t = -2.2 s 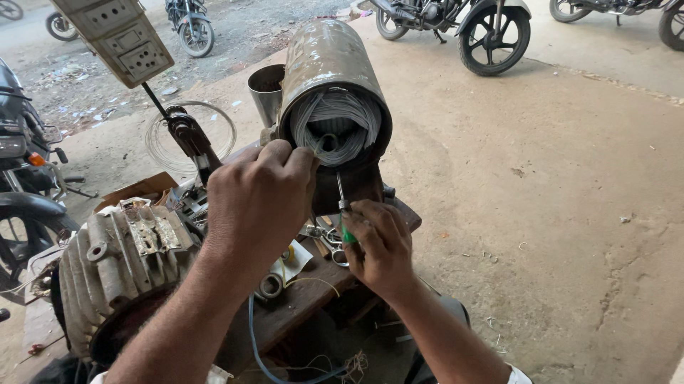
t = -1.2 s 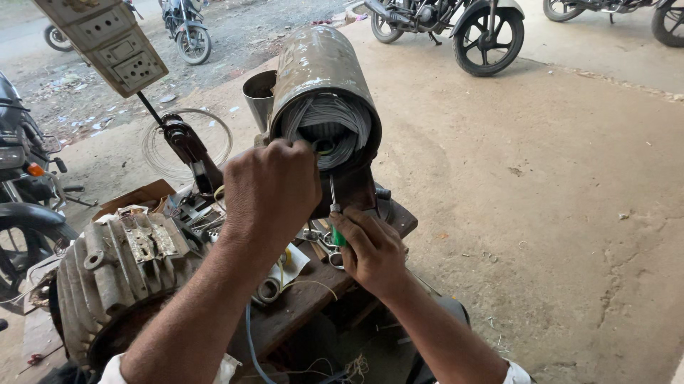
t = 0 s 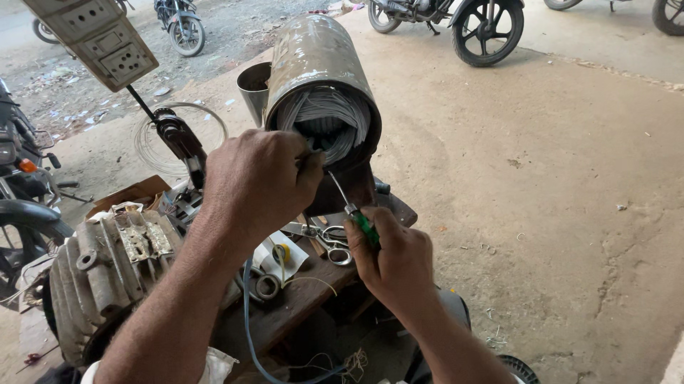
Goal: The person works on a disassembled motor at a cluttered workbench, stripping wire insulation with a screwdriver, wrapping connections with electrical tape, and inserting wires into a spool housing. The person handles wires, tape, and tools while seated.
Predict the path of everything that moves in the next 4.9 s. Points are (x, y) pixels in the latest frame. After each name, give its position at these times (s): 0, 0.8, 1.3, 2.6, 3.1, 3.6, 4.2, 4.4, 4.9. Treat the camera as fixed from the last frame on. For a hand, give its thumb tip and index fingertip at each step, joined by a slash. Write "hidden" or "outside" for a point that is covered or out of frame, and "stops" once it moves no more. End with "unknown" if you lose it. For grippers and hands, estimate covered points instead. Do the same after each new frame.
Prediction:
green-handled hooked screwdriver: (357, 218) (376, 274) (388, 222) (373, 208) (378, 195) (384, 252) (376, 232) (376, 234) (297, 359)
yellow binding strip: (314, 153) (302, 159) (294, 168) (314, 174) (336, 174) (349, 191) (334, 178) (335, 179) (298, 203)
left hand: (318, 156)/(296, 171) (300, 194)/(300, 172) (291, 199)/(284, 183) (314, 218)/(311, 220) (335, 222)/(327, 213) (328, 183)/(315, 186) (301, 233)/(296, 248) (306, 239)/(302, 255) (251, 192)/(282, 195)
right hand: (350, 223)/(362, 219) (395, 270)/(379, 284) (366, 202)/(364, 182) (340, 198)/(354, 204) (347, 200)/(343, 203) (355, 232)/(355, 227) (348, 210)/(353, 206) (353, 210)/(355, 207) (274, 331)/(276, 322)

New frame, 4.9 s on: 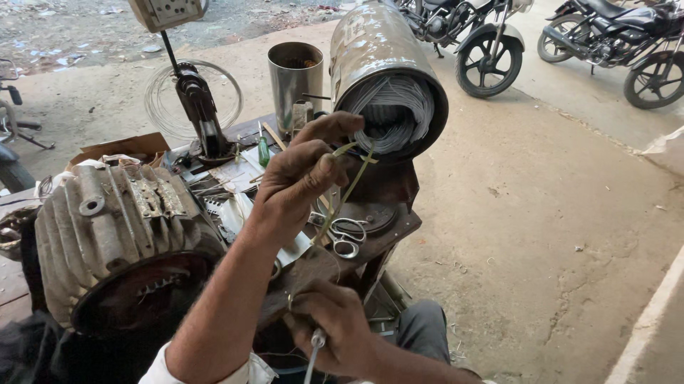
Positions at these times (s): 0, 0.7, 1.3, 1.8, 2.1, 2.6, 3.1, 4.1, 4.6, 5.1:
green-handled hooked screwdriver: (317, 341) (353, 366) (424, 288) (366, 209) hidden hidden hidden hidden (342, 217) (342, 217)
yellow binding strip: (353, 185) (369, 186) (360, 171) (357, 170) (389, 180) (406, 175) (402, 174) (405, 176) (417, 168) (407, 174)
cylindrical motor housing with grey windings: (385, 81) (385, 81) (385, 81) (385, 81) (385, 81) (400, 85) stops
dark metal swivel stand: (385, 181) (385, 181) (385, 181) (385, 181) (385, 181) (396, 174) stops
left hand: (326, 164)/(347, 174) (306, 194)/(323, 215) (360, 224)/(351, 226) (355, 216)/(353, 231) (360, 219)/(366, 239) (392, 217)/(394, 237) (377, 204)/(393, 225) (418, 228)/(406, 245) (423, 253)/(406, 263) (443, 246)/(427, 248)
right hand: (295, 311)/(300, 302) (319, 335)/(329, 330) (381, 278)/(378, 273) (358, 211)/(369, 214) (447, 216)/(447, 206) (448, 170)/(450, 173) (403, 182)/(399, 178) (398, 179)/(400, 175) (458, 209)/(441, 207) (428, 138)/(431, 153)

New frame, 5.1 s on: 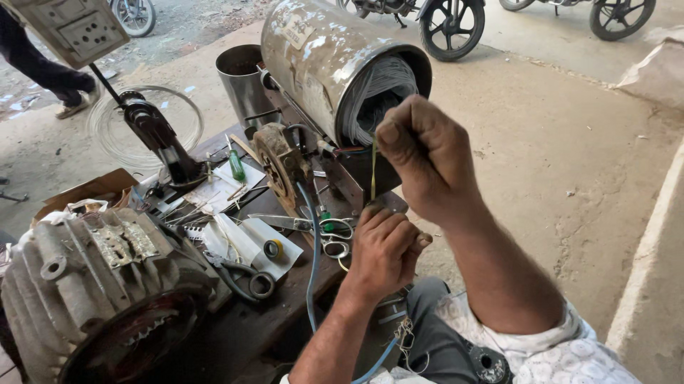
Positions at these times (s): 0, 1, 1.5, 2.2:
left hand: (428, 234)/(412, 239) (406, 233)/(406, 225) (423, 231)/(405, 228) (428, 260)/(407, 257)
right hand: (384, 133)/(392, 146) (422, 206)/(422, 225) (425, 132)/(444, 157) (401, 45)/(406, 76)

